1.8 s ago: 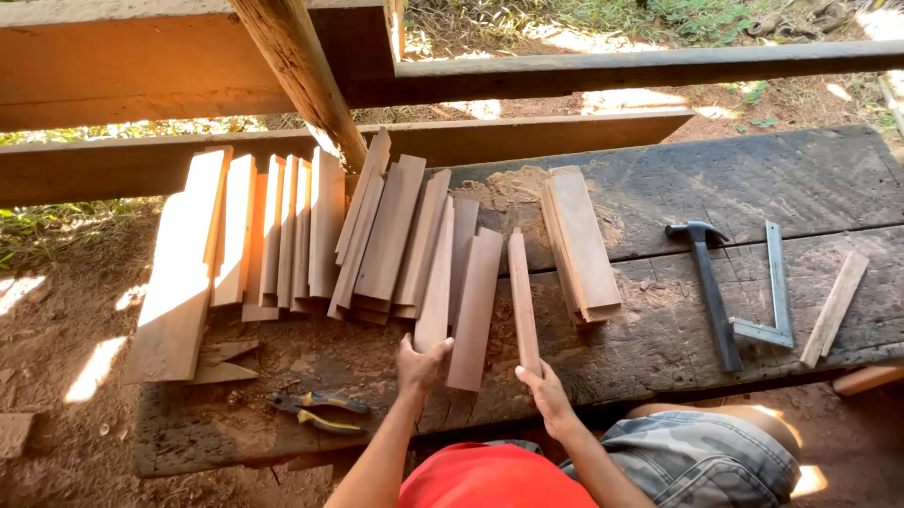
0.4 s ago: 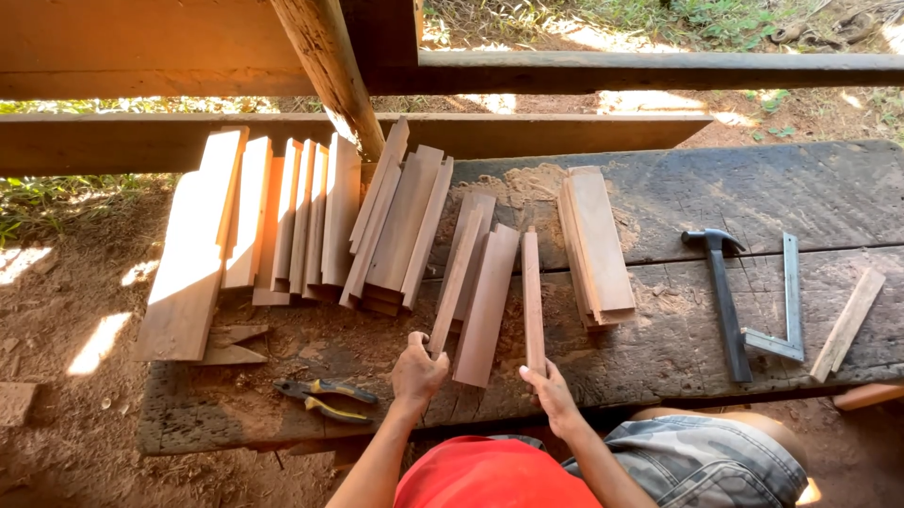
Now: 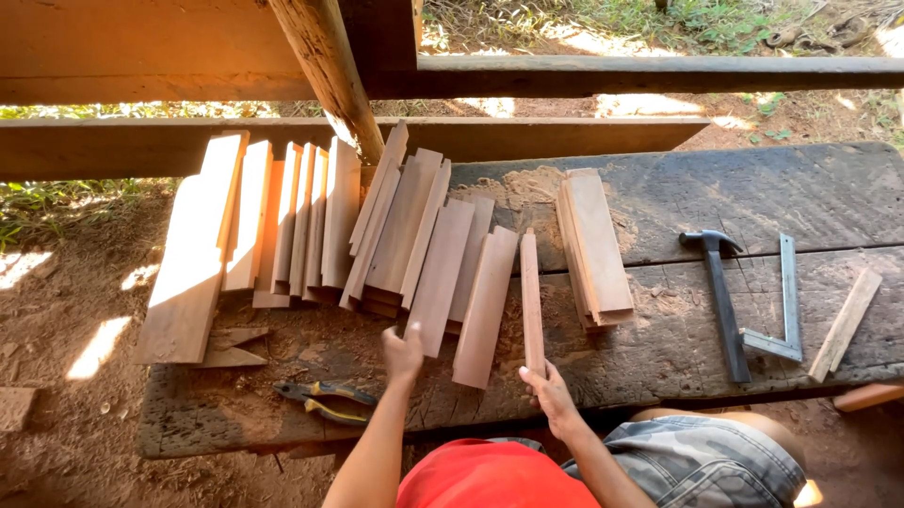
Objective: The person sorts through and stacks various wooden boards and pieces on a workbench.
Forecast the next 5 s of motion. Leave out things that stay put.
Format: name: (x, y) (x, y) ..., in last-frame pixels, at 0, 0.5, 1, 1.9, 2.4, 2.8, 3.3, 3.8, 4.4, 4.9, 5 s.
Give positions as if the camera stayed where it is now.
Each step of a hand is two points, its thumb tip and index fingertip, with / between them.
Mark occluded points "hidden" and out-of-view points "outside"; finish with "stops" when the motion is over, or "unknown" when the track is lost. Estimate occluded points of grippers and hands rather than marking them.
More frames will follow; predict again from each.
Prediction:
pale pink notched wooden board: (441, 275) (446, 262) (446, 262) (445, 287) (439, 308) (440, 313) (461, 334) (498, 329) (515, 328) (511, 348) (508, 345)
dark reddish notched wooden board: (427, 234) (421, 230) (426, 258) (428, 283) (422, 307) (422, 311) (445, 344) (491, 336) (507, 339) (472, 341) (468, 339)
left hand: (414, 322)/(391, 328) (410, 295)/(391, 285) (432, 322)/(408, 318) (400, 331)/(393, 313) (398, 367)/(418, 359) (397, 362)/(416, 360) (455, 378)/(474, 389) (437, 324)/(480, 307) (452, 317)/(502, 309) (471, 332)/(464, 316) (463, 330)/(457, 317)
right hand: (522, 370)/(533, 359) (521, 370)/(531, 360) (518, 371)/(527, 361) (514, 376)/(528, 364) (505, 379)/(531, 366) (514, 382)/(547, 364) (476, 385)/(485, 359) (557, 393)/(565, 342) (553, 420)/(572, 354) (509, 396)/(508, 375) (514, 390)/(509, 370)

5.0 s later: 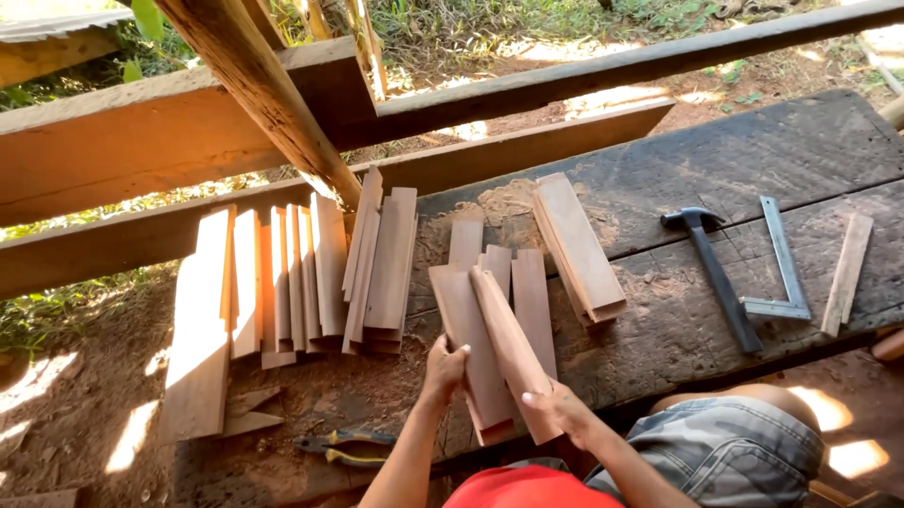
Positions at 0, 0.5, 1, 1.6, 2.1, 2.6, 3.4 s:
pale pink notched wooden board: (514, 351) (535, 334) (543, 334) (544, 334) (544, 334) (530, 331) (532, 335)
pink wooden board with rounded edge: (496, 268) (496, 268) (503, 312) (505, 312) (505, 314) (515, 327) (512, 339)
dark reddish notched wooden board: (470, 353) (406, 339) stops
left hand: (467, 346)/(461, 335) (449, 341)/(442, 335) (512, 388)/(490, 364) (518, 389)/(492, 364) (519, 393)/(492, 357) (534, 412)/(507, 369) (494, 354)/(495, 352)
right hand: (526, 394)/(520, 376) (548, 373)/(548, 361) (548, 373)/(546, 361) (547, 371)/(549, 361) (548, 373)/(548, 363) (522, 382)/(540, 362) (528, 390)/(541, 369)

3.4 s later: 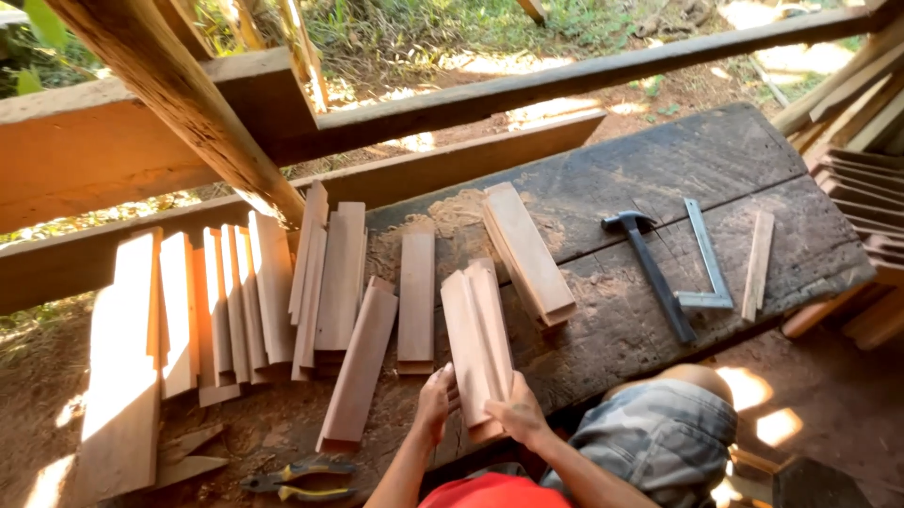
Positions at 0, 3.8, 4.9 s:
pale pink notched wooden board: (487, 346) (533, 232) (533, 232)
reddish wooden board with tenon: (493, 296) (486, 322) (482, 312)
left hand: (450, 367)/(451, 365) (493, 362)/(498, 358) (438, 349)/(405, 326)
right hand: (485, 402)/(498, 379) (502, 363)/(492, 365) (493, 361)/(513, 351)

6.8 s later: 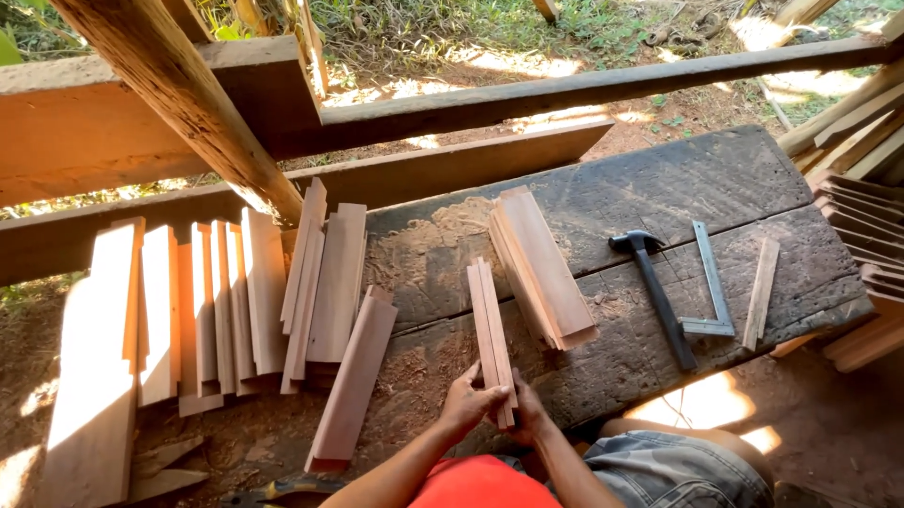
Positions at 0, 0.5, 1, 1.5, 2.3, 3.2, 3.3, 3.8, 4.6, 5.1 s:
reddish wooden board with tenon: (497, 340) (499, 344) (499, 346) (497, 343) (499, 348) (495, 359) (489, 361) (473, 316) (539, 252) (544, 251)
brown wooden board with tenon: (483, 343) (485, 345) (486, 347) (491, 335) (493, 326) (490, 351) (484, 356) (461, 324) (520, 251) (526, 248)
left hand: (505, 386)/(493, 356) (507, 391)/(485, 361) (503, 399)/(482, 364) (502, 410)/(481, 374) (490, 421)/(481, 389) (507, 367)/(486, 358) (507, 365)/(474, 363) (482, 334)/(475, 334) (545, 268)/(514, 258) (558, 269)/(521, 254)
right hand: (516, 366)/(484, 382) (516, 372)/(486, 384) (513, 376)/(487, 388) (506, 395)/(508, 399) (487, 406)/(516, 408) (504, 389)/(502, 380) (498, 392)/(497, 380) (482, 395)/(529, 342) (542, 318)/(577, 274) (544, 311)/(582, 274)

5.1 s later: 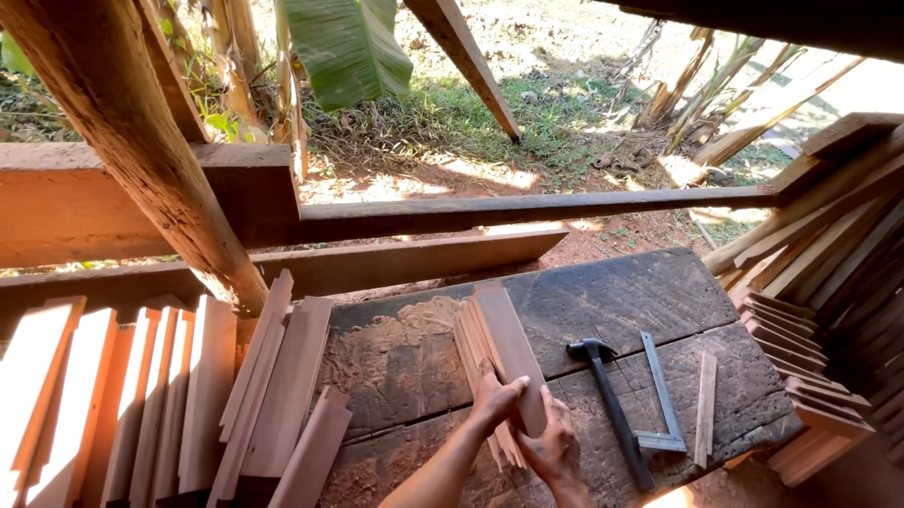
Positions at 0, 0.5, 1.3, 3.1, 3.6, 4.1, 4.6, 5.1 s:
dark reddish notched wooden board: (312, 452) (312, 452) (312, 452) hidden hidden (456, 421) (463, 432) (442, 435)
light tan wooden board with tenon: (288, 388) (288, 388) (288, 388) hidden hidden hidden (404, 446) (414, 438)
left hand: (524, 378)/(488, 358) (521, 379)/(482, 359) outside/(293, 491) unknown
right hand: (511, 423)/(547, 386) (511, 427)/(545, 386) (498, 477)/(512, 437) unknown

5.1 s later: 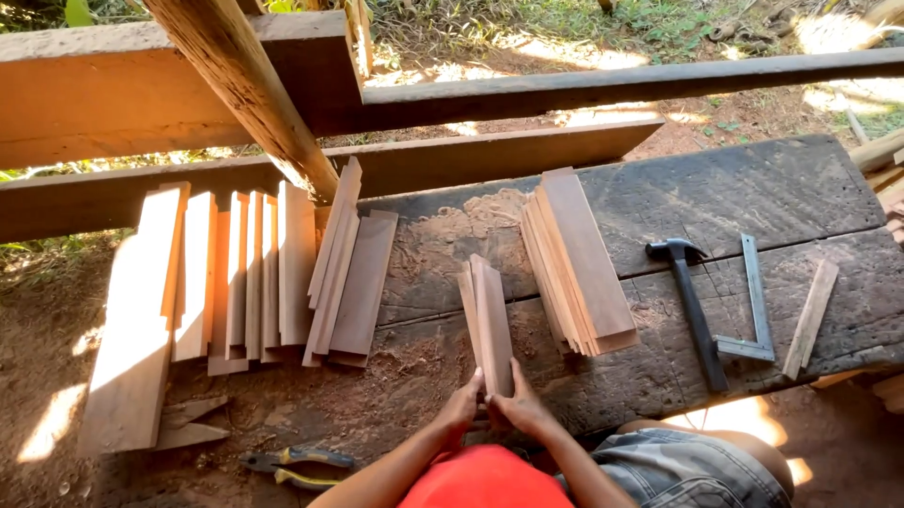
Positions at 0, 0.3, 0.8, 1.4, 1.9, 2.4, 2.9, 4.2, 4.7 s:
dark reddish notched wooden board: (493, 332) (500, 331) (515, 337) (489, 333) (456, 369) (459, 364) (504, 337) (508, 344) (502, 327)
light tan wooden board with tenon: (472, 336) (485, 334) (493, 344) (438, 347) (448, 350) (452, 345) (439, 336) (460, 346) (436, 336)
left hand: (474, 367)/(491, 385) (488, 370)/(499, 385) (509, 371)/(492, 366) (419, 329)/(456, 351) (405, 344)/(456, 368) (428, 341)/(462, 360) (451, 358)/(453, 362) (461, 372)/(460, 368) (441, 367)/(438, 360)
right hand: (488, 392)/(515, 353) (490, 398)/(529, 353) (512, 395)/(503, 374) (492, 386)/(504, 363) (508, 405)/(508, 351) (504, 393)/(508, 345) (530, 357)/(502, 372) (515, 382)/(536, 358) (509, 405)/(543, 362)

